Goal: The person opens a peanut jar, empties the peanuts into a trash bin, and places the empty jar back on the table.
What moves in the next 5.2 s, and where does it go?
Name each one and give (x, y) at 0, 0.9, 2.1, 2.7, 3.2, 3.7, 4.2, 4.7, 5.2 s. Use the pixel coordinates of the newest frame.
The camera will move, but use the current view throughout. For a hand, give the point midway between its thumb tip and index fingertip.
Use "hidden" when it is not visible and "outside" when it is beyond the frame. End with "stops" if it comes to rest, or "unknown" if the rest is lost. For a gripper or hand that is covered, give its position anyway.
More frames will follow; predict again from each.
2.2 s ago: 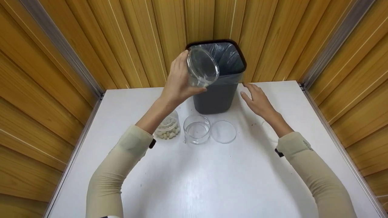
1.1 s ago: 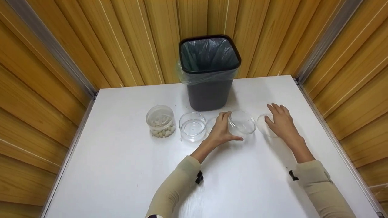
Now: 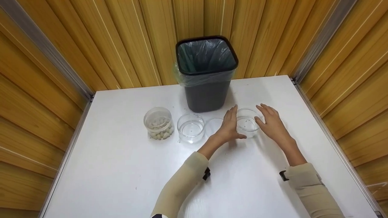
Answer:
clear plastic peanut jar: (159, 124) (159, 124) (160, 123) (162, 124) (173, 122) (175, 122) (178, 124) (171, 116) (173, 123)
round translucent jar lid: (158, 117) (158, 117) (158, 116) (162, 117) (177, 119) (184, 120) (186, 124) (181, 117) (179, 123)
left hand: (244, 124) (158, 128) (162, 125) (163, 125) (173, 126) (178, 122) (184, 126) (172, 117) (175, 126)
right hand: (260, 114) (215, 116) (197, 119) (190, 121) (183, 117) (185, 118) (185, 129) (182, 115) (180, 126)

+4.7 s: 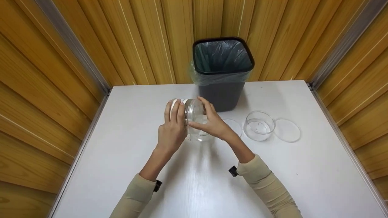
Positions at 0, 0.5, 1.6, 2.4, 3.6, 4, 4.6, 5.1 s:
clear plastic peanut jar: (185, 113) (186, 120) (186, 121) (184, 124) (159, 121) (141, 117) (146, 122) (153, 124)
round translucent jar lid: (196, 113) (194, 119) (197, 121) (195, 123) (187, 128) (173, 134) (170, 138) (171, 134)
left hand: (186, 114) (187, 123) (188, 124) (187, 127) (160, 128) (142, 123) (147, 127) (153, 130)
right hand: (196, 112) (193, 123) (196, 119) (194, 119) (185, 130) (174, 133) (173, 137) (176, 138)

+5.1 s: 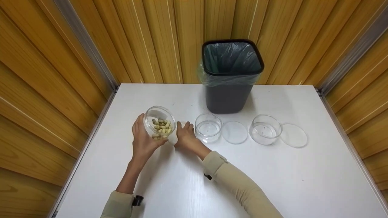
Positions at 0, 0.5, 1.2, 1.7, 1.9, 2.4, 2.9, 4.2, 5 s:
clear plastic peanut jar: (159, 123) (160, 123) (160, 122) (165, 122) (167, 121) (169, 119) (172, 117) (181, 95) (198, 66)
left hand: (159, 129) (160, 129) (161, 128) (165, 128) (167, 127) (168, 125) (171, 123) (178, 100) (196, 70)
right hand: (181, 137) (177, 131) (181, 119) (248, 93) (270, 76) (262, 68) (266, 68) (263, 69) (263, 70)

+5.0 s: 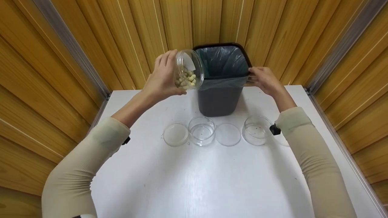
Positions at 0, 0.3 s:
clear plastic peanut jar: (187, 70) (187, 57)
left hand: (185, 75) (188, 60)

